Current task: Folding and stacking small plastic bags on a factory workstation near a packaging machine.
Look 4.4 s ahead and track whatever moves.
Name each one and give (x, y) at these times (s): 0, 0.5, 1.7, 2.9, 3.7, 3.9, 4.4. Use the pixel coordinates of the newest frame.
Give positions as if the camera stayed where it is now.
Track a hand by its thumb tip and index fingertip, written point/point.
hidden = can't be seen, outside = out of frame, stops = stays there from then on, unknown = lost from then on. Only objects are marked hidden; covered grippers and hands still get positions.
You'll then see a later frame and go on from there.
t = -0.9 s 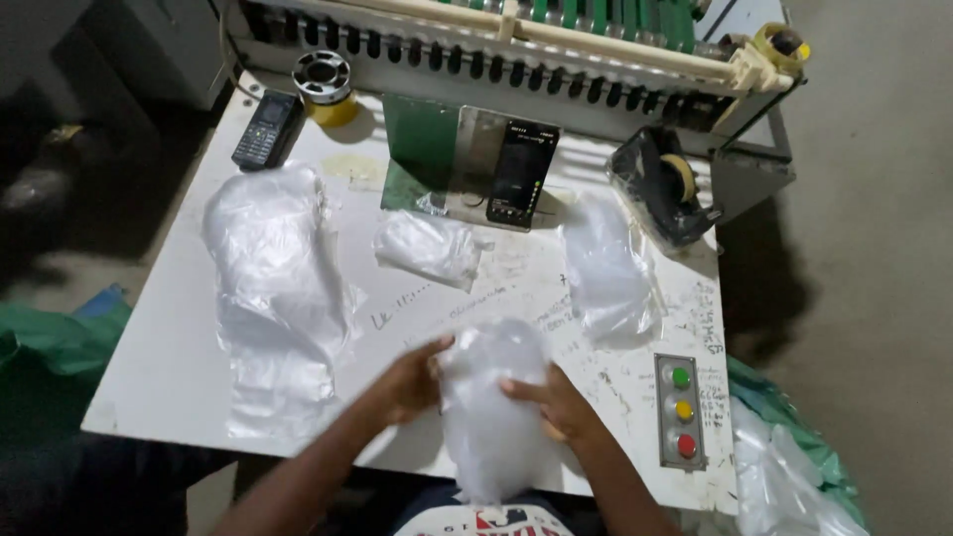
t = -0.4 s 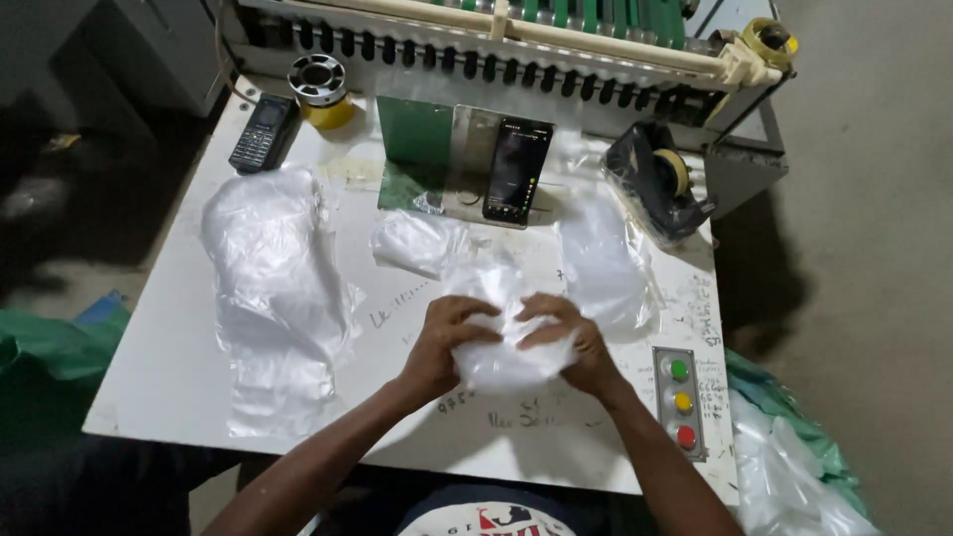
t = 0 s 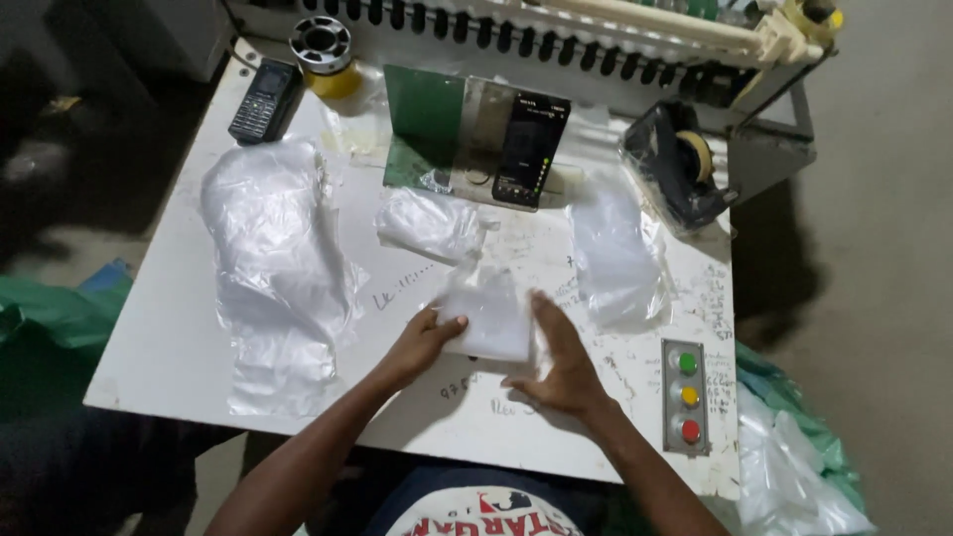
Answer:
stack of translucent plastic bags: (488, 323) (484, 328) (660, 343) (571, 365) (555, 287) (533, 293) (478, 341)
single clear plastic wrapper bag: (459, 283) (459, 283) (475, 329) (549, 346) (584, 292) (550, 298) (466, 336)
left hand: (477, 320)/(472, 319) (473, 329)/(460, 314) (465, 312)/(474, 320) (506, 353)/(503, 346) (563, 353)/(563, 350) (559, 365)/(562, 359) (479, 326)/(480, 295)
right hand: (501, 382)/(530, 302) (483, 341)/(490, 323) (652, 351)/(671, 340) (553, 379)/(562, 342) (583, 301)/(562, 310) (559, 330)/(537, 331) (508, 344)/(501, 317)

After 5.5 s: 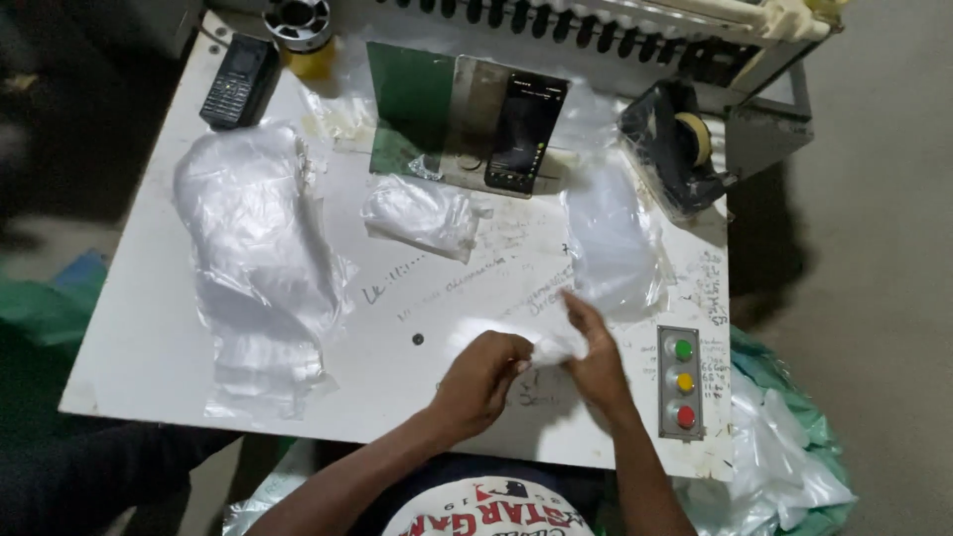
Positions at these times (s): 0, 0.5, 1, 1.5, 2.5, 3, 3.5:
stack of translucent plastic bags: (524, 344) (490, 396) (486, 413) (452, 328) (490, 309) (397, 278) (397, 278)
stack of translucent plastic bags: (614, 241) (614, 241) (614, 241) (614, 241) (614, 241) (612, 246) (574, 291)
single clear plastic wrapper bag: (529, 347) (490, 393) (486, 410) (452, 328) (490, 309) (397, 278) (397, 278)
left hand: (521, 356)/(525, 356) (486, 368)/(485, 342) (475, 382)/(472, 378) (438, 338)/(436, 334) (499, 329)/(497, 332) (377, 276)/(332, 249) (505, 312)/(481, 286)
right hand: (552, 349)/(564, 298) (509, 361)/(510, 350) (495, 385)/(504, 376) (723, 198)/(697, 203) (505, 315)/(513, 332) (622, 221)/(651, 204) (564, 289)/(584, 265)

